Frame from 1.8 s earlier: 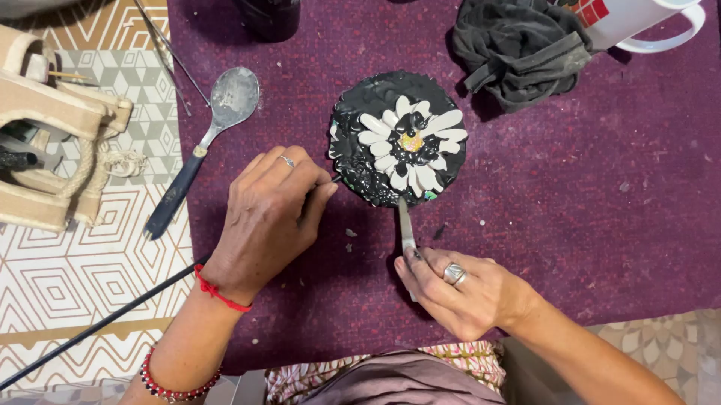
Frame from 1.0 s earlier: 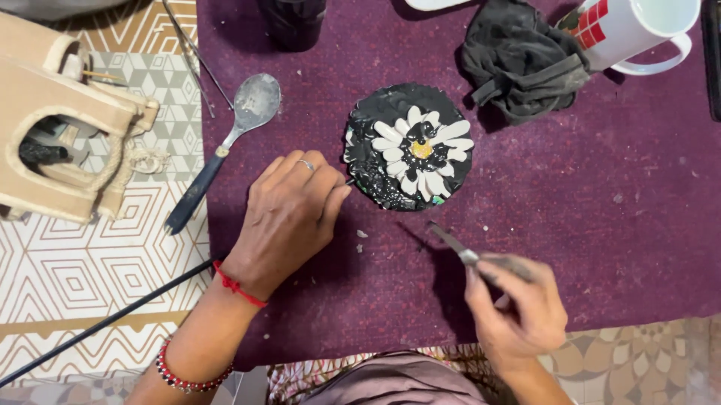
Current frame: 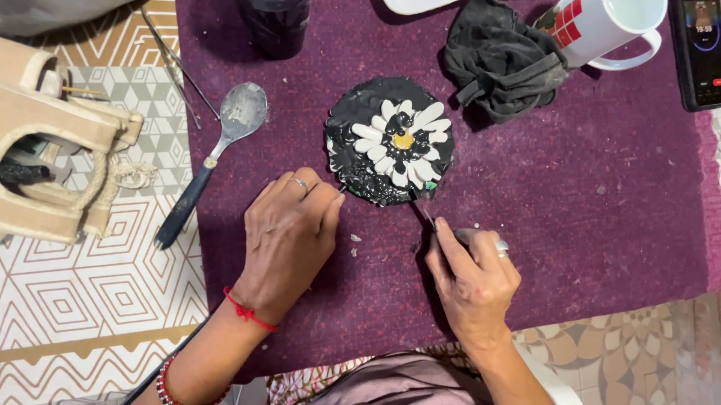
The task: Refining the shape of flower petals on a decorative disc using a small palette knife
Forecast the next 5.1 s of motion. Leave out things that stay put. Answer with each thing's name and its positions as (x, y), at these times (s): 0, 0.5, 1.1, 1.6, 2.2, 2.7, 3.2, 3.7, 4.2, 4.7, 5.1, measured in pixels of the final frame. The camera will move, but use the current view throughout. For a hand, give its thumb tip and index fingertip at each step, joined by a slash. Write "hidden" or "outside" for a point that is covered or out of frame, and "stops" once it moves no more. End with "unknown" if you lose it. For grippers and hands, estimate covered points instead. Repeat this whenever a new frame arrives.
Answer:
small metal palette knife: (437, 225) (434, 222) (432, 222) (434, 221) (433, 220) (438, 222) (439, 218) (439, 216) (448, 221) (443, 218) (449, 214)
right hand: (438, 233)/(439, 221) (439, 231)/(434, 221) (438, 232)/(434, 219) (439, 232)/(435, 219) (438, 231)/(435, 217) (446, 230)/(439, 219) (454, 227)/(439, 213) (456, 230)/(440, 214) (455, 236)/(451, 221) (452, 236)/(444, 217) (457, 232)/(454, 211)

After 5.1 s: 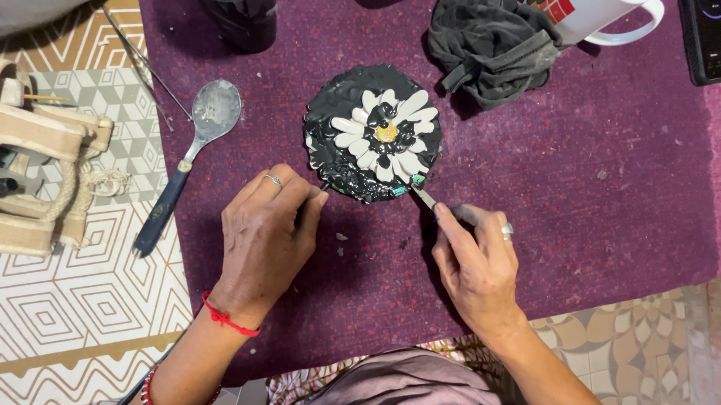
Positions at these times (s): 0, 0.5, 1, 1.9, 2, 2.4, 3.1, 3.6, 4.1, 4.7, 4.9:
small metal palette knife: (439, 208) (431, 216) (422, 221) (415, 209) (416, 214) (417, 204) (418, 206) (423, 206) (419, 210) (417, 213) (406, 228)
right hand: (448, 226)/(443, 205) (436, 233)/(434, 215) (429, 236)/(424, 218) (429, 226)/(415, 210) (429, 227)/(417, 214) (435, 220)/(416, 202) (436, 221)/(419, 204) (439, 220)/(424, 205) (433, 225)/(420, 209) (418, 225)/(421, 211) (403, 237)/(410, 211)

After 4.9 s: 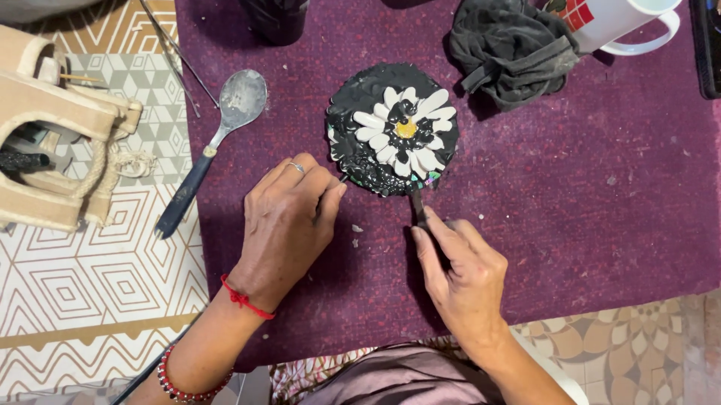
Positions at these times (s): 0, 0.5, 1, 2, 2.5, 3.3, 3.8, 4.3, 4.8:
small metal palette knife: (421, 223) (410, 235) (406, 240) outside outside (464, 229) (424, 229) (405, 221) (409, 219)
black disc with white flower on a long stem: (392, 129) (392, 130) (392, 131) (375, 137) (378, 138) (387, 133) stops
left hand: (339, 182)/(324, 200) (340, 181)/(323, 203) (339, 181)/(322, 204) (344, 185)/(339, 189) (343, 187)/(337, 193) (335, 184)/(323, 200) (337, 185)/(318, 205) (335, 183)/(320, 201) (336, 184)/(323, 198)
right hand: (417, 231)/(426, 206) (402, 239)/(411, 215) (409, 244)/(412, 217) outside outside (468, 247)/(470, 237) (412, 255)/(426, 252) (409, 247)/(408, 244) (415, 249)/(410, 240)

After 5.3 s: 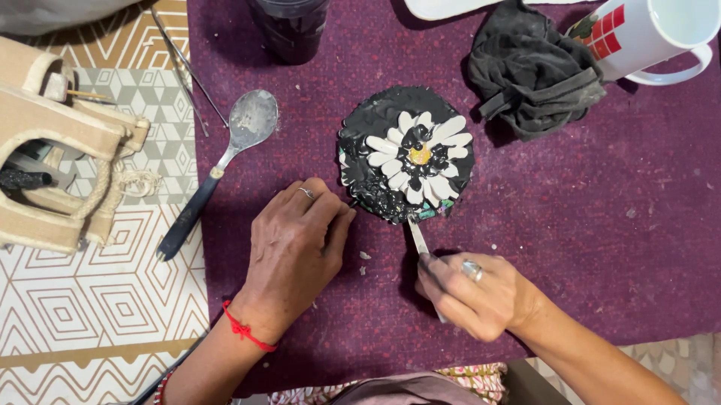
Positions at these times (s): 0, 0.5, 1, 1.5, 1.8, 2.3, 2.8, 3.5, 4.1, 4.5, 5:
small metal palette knife: (425, 259) (429, 252) (433, 258) (427, 261) (428, 262) (417, 255) (415, 257) (411, 248) (428, 260) (429, 256) (417, 249)
right hand: (419, 276)/(427, 278) (423, 272)/(428, 271) (420, 279)/(432, 279) (420, 275)/(429, 284) (419, 279)/(427, 282) (421, 287)/(420, 277) (423, 288)/(418, 279) (421, 276)/(415, 269) (418, 285)/(431, 286) (417, 273)/(430, 278) (418, 275)/(419, 267)

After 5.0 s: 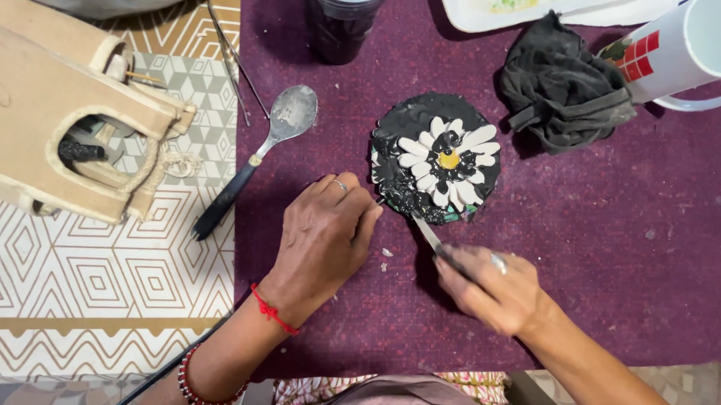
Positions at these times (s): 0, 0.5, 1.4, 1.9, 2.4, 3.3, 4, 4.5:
small metal palette knife: (439, 249) (443, 260) (431, 247) (428, 245) (429, 238) (438, 237) (440, 243) (434, 239)
right hand: (439, 274)/(441, 266) (433, 277)/(444, 280) (437, 272)/(432, 270) (428, 266)/(428, 270) (425, 263)/(431, 255) (436, 265)/(439, 264) (440, 274)/(435, 265) (424, 258)/(436, 262)

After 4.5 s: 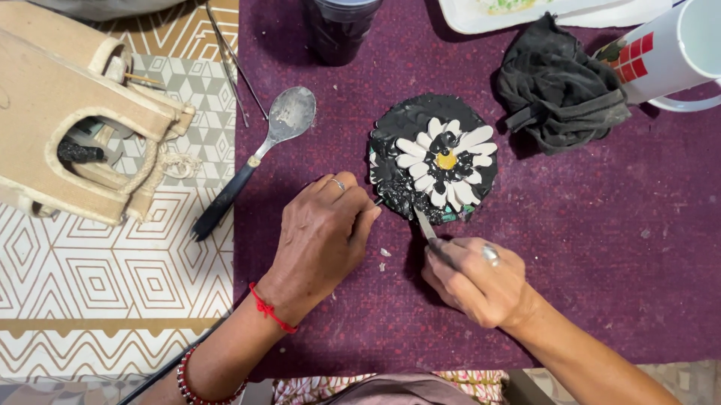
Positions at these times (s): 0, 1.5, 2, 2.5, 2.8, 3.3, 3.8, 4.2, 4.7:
small metal palette knife: (433, 240) (537, 176) (576, 163) (552, 183) (512, 185) (478, 167) (504, 190) (496, 190) (493, 193)
black disc with white flower on a long stem: (433, 159) (436, 166) (439, 174) (432, 245) stops
left hand: (377, 203)/(356, 219) (379, 215)/(371, 211) (357, 223)/(362, 213) (332, 236)/(349, 239) (345, 241)/(353, 242) (339, 234)/(362, 242) stops
right hand: (423, 258)/(435, 262) (530, 177)/(545, 179) (572, 166)/(585, 165) (556, 188)/(554, 169) (519, 185)/(512, 181) (492, 161)/(473, 161) (520, 191)/(504, 189) (526, 189)/(494, 189) (521, 193)/(492, 192)

